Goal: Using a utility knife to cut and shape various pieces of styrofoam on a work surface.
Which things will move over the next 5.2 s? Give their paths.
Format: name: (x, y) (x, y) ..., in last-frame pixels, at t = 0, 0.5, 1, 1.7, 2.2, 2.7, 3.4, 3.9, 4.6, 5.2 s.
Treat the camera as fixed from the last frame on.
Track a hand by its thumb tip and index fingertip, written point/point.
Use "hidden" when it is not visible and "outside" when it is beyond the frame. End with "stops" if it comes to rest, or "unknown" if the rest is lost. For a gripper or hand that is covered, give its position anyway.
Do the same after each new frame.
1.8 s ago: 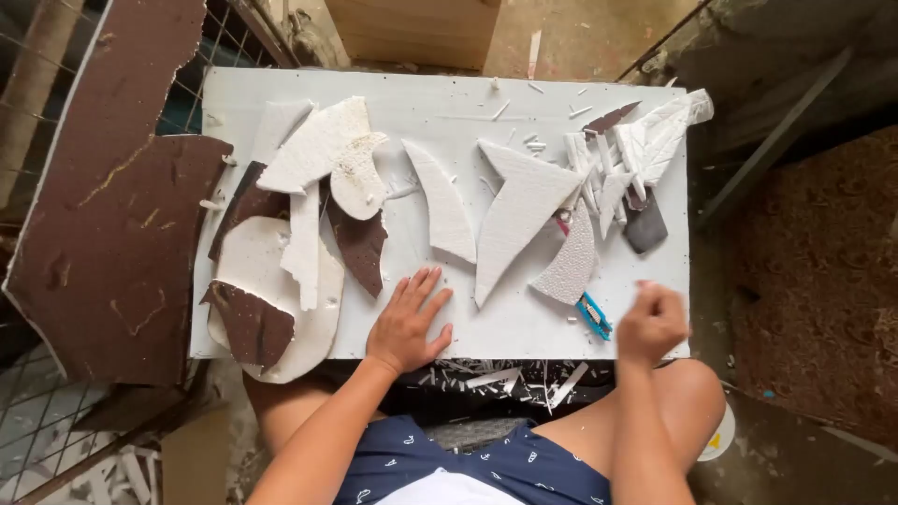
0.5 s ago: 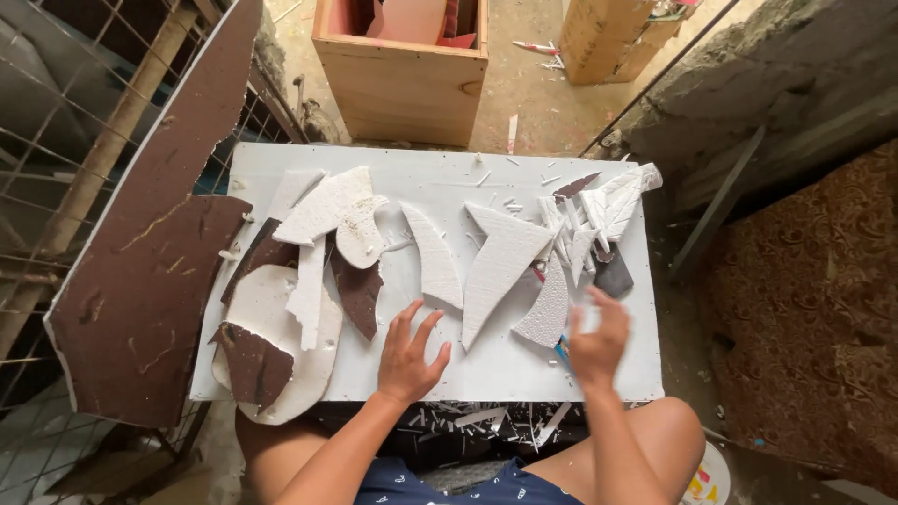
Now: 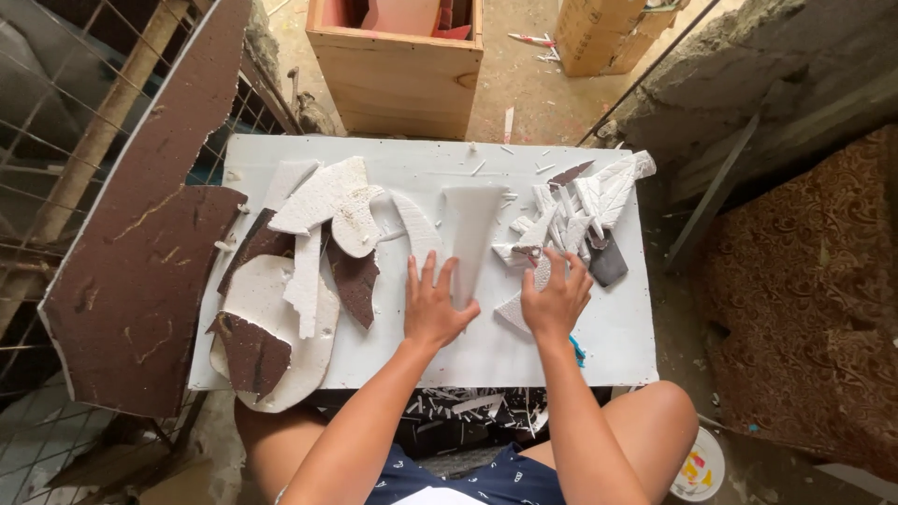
blue utility knife: (577, 351) (577, 351) (577, 351) (577, 351) (577, 351) (524, 322) (479, 290) (478, 290) (474, 288) (494, 311)
large triangular foam piece with brown back: (470, 236) (413, 229) (364, 230) (383, 231) (410, 244) (406, 232) (405, 234) (411, 238) (404, 231) (381, 227)
curved white foam wedge: (516, 309) (526, 302) (551, 294) (623, 212) (574, 188) stops
left hand: (474, 305)/(454, 260) (406, 288)/(397, 276) (372, 297)/(344, 264) (384, 300)/(374, 272) (412, 311)/(403, 285) (411, 299)/(403, 275) (430, 319)/(419, 286) (420, 317)/(423, 291) (414, 314)/(421, 290) (398, 308)/(408, 287)
right hand: (529, 275)/(546, 255) (527, 262)/(561, 244) (563, 264)/(560, 238) (657, 219)/(689, 218) (616, 252)/(631, 247) (525, 338)/(533, 320) (490, 303)/(488, 284) (489, 298)/(481, 296) (459, 306)/(481, 296) (482, 320)/(493, 323)

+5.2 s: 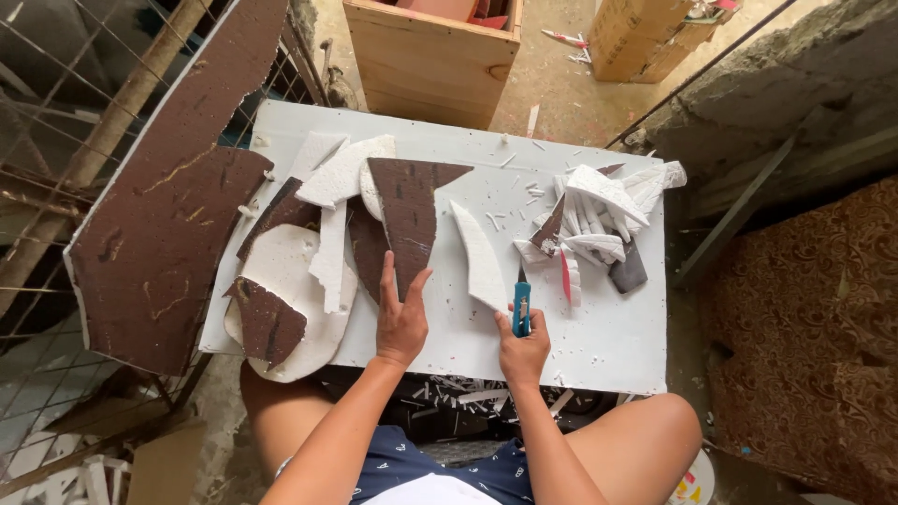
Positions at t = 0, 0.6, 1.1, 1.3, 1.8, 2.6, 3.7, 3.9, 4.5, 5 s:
blue utility knife: (522, 306) (590, 299) (602, 336) (565, 332) (538, 308) (489, 294) (479, 275) (474, 280) (468, 248) (461, 243)
large triangular foam piece with brown back: (408, 209) (545, 256) (573, 260) (546, 270) (532, 260) stops
curved fin-shaped white foam piece: (481, 261) (481, 261) (481, 261) (463, 258) (464, 262) (468, 264) (453, 269) stops
pointed brown foam shard: (366, 252) (366, 252) (366, 252) (366, 252) (366, 252) (342, 235) (350, 247) stops
left hand: (417, 293)/(429, 272) (465, 316)/(463, 291) (467, 278)/(447, 254) (484, 315)/(467, 283) (474, 305)/(460, 282) (404, 244)/(408, 224) (455, 298)/(446, 282) (448, 308)/(445, 286) (450, 303)/(451, 269) (448, 305)/(451, 270)
right hand: (498, 314)/(509, 318) (562, 285)/(566, 309) (559, 311)/(581, 333) (524, 314)/(542, 332) (517, 306)/(521, 327) (473, 309)/(491, 312) (474, 285)/(481, 292) (469, 293)/(479, 291) (469, 259)/(470, 237) (465, 254)/(461, 234)

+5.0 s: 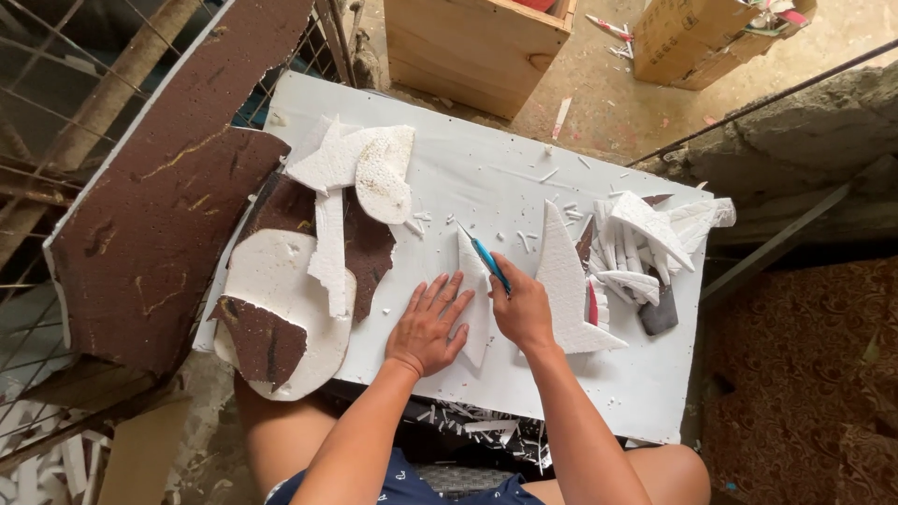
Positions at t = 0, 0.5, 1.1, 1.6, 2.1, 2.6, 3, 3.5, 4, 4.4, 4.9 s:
blue utility knife: (490, 262) (490, 261) (489, 258) (487, 256) (489, 265) (492, 278) (492, 280) (496, 285) (500, 296) (503, 312) (504, 324)
left hand: (467, 326)/(475, 289) (467, 326)/(476, 289) (469, 325)/(476, 290) (468, 325)/(476, 290) (469, 325)/(476, 289) (469, 325)/(475, 289) (471, 345)/(475, 290) (471, 352)/(477, 291) (476, 351)/(476, 289) stops
right hand: (494, 277)/(492, 253) (496, 275)/(494, 253) (501, 275)/(495, 253) (497, 271)/(491, 250) (500, 284)/(497, 265) (501, 300)/(500, 281) (499, 299)/(500, 280) (501, 306)/(503, 287) (506, 318)/(505, 302) (505, 334)/(505, 317) (509, 347)/(509, 331)

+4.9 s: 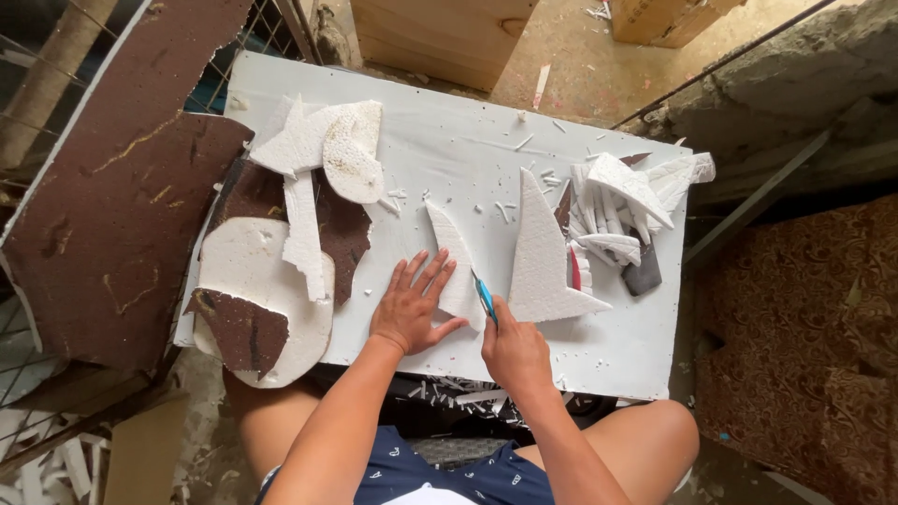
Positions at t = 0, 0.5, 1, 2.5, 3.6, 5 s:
blue utility knife: (485, 299) (489, 322) (490, 353) (530, 247) (510, 175) (517, 277)
curved fin-shaped white foam piece: (457, 268) (457, 268) (457, 268) (457, 268) (462, 273) (440, 240)
thin curved foam strip: hidden hidden hidden (492, 233) (585, 280) (585, 280)
left hand: (466, 324)/(454, 263) (467, 323)/(453, 261) (466, 323)/(453, 261) (466, 330)/(460, 272) (452, 325)/(458, 284) (450, 290)/(452, 254)
right hand: (491, 322)/(492, 305) (492, 347)/(494, 324) (489, 380)/(495, 354) (501, 266)/(518, 262) (484, 199)/(497, 195) (495, 284)/(499, 292)

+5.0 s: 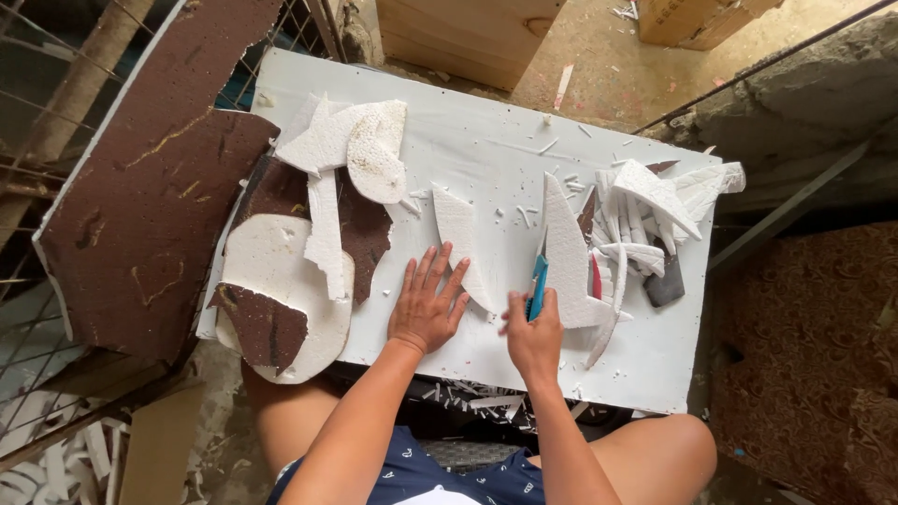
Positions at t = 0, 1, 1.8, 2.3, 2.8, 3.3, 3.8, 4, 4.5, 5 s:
blue utility knife: (537, 286) (481, 241) (478, 236) (479, 254) (482, 270) (481, 267) (480, 264) (481, 271) (489, 291) (490, 269)
right hand: (514, 293)/(518, 301) (479, 272)/(489, 235) (476, 261)/(483, 230) (480, 279)/(484, 249) (487, 297)/(486, 265) (485, 293)/(488, 260) (482, 292)/(483, 261) (487, 298)/(485, 267) (498, 319)/(494, 287) (494, 310)/(494, 266)

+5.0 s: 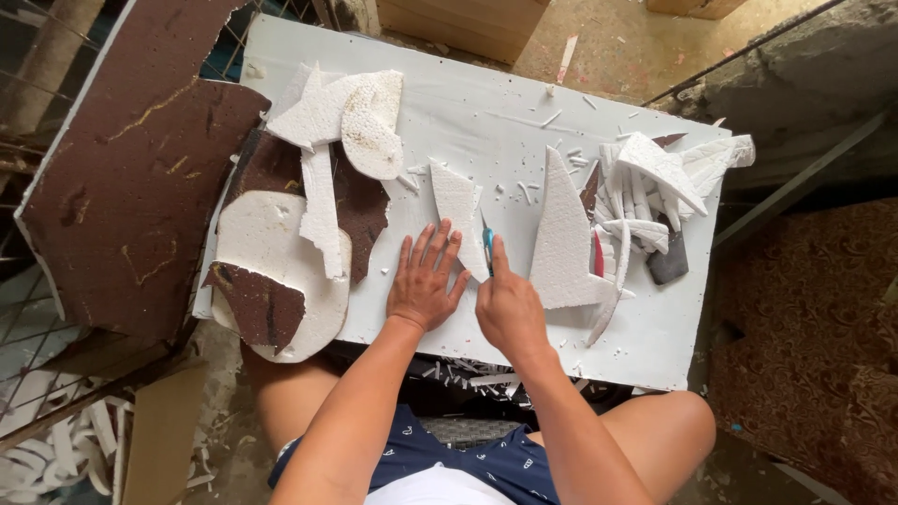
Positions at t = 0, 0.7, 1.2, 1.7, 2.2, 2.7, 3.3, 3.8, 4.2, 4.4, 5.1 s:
blue utility knife: (488, 244) (475, 243) (474, 240) (477, 252) (480, 260) (490, 278) (500, 293) (505, 302) (530, 342) (543, 326) (488, 176)
right hand: (491, 286)/(492, 241) (471, 280)/(482, 242) (470, 279)/(479, 240) (482, 294)/(482, 250) (491, 299)/(484, 256) (506, 307)/(492, 268) (517, 324)/(502, 285) (522, 333)/(505, 293) (546, 368)/(526, 323) (540, 346)/(543, 302) (476, 199)/(493, 197)

